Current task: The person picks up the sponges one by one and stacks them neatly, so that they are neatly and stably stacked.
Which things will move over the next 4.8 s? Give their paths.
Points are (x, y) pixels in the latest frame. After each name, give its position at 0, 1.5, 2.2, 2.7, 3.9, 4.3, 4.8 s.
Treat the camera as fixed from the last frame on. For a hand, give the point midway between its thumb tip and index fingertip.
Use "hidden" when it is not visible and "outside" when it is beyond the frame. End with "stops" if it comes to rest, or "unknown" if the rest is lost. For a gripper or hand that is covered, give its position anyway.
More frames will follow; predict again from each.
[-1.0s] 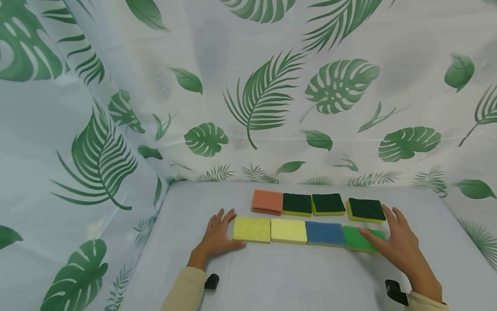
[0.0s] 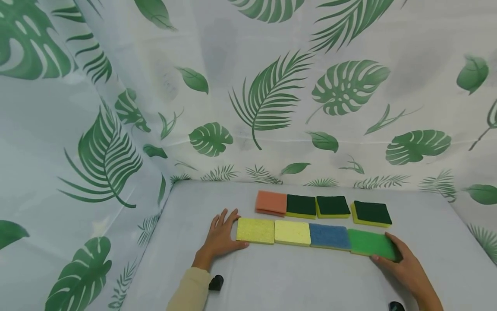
light green topped sponge: (373, 244) (337, 222) (293, 216) (278, 218) (256, 223) (256, 226) (256, 227)
right hand: (388, 241) (354, 221) (309, 214) (293, 216) (270, 223) (270, 225) (270, 228)

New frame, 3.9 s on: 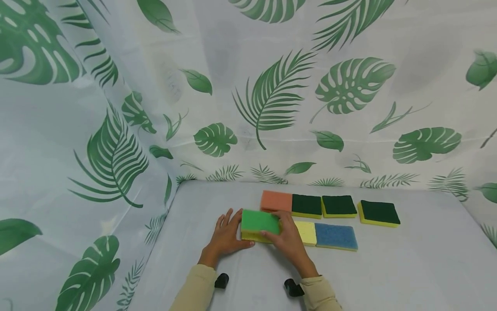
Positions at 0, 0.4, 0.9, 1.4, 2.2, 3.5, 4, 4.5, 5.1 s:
right hand: (274, 223) (275, 225) (275, 228) (277, 228) (307, 228) (347, 235) (350, 238) stops

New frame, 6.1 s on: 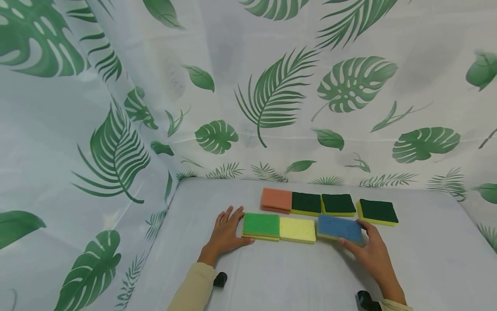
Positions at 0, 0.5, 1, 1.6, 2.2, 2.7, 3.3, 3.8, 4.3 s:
blue topped sponge: (339, 229) (320, 221) (298, 216) (275, 218) (261, 222) stops
right hand: (355, 229) (336, 221) (315, 214) (292, 216) (277, 219) (278, 222) (283, 222) (308, 225) (315, 229)

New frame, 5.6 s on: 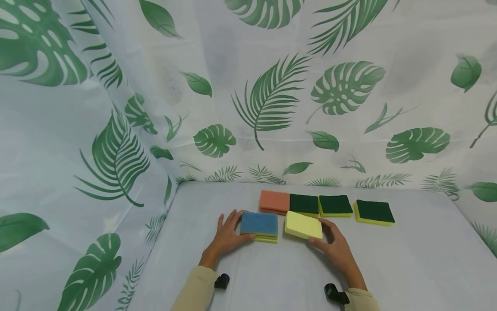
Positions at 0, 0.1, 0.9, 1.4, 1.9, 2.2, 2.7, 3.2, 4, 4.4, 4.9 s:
pale yellow sponge: (304, 226) (304, 225) (303, 225) (295, 221) (279, 218) (269, 217) (260, 218) stops
right hand: (321, 227) (322, 227) (321, 227) (313, 222) (298, 219) (288, 217) (278, 218) (278, 217) (277, 218) (279, 220) (297, 223)

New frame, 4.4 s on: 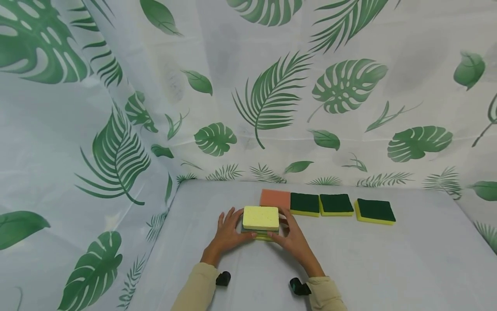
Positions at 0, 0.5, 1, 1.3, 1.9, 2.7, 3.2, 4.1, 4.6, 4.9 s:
right hand: (280, 219) (297, 222) (327, 223) (345, 222) (366, 215) (385, 204) (389, 204) (388, 208) (396, 208) (398, 208)

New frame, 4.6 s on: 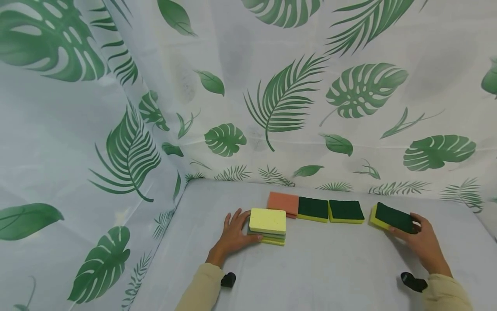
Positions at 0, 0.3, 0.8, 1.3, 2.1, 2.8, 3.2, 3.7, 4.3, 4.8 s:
dark green and yellow sponge: (392, 219) (393, 218) (378, 211) (351, 208) (314, 211) (285, 211) (275, 214) (271, 215) stops
right hand: (410, 218) (412, 218) (397, 212) (367, 210) (329, 210) (300, 212) (289, 214) (284, 216) stops

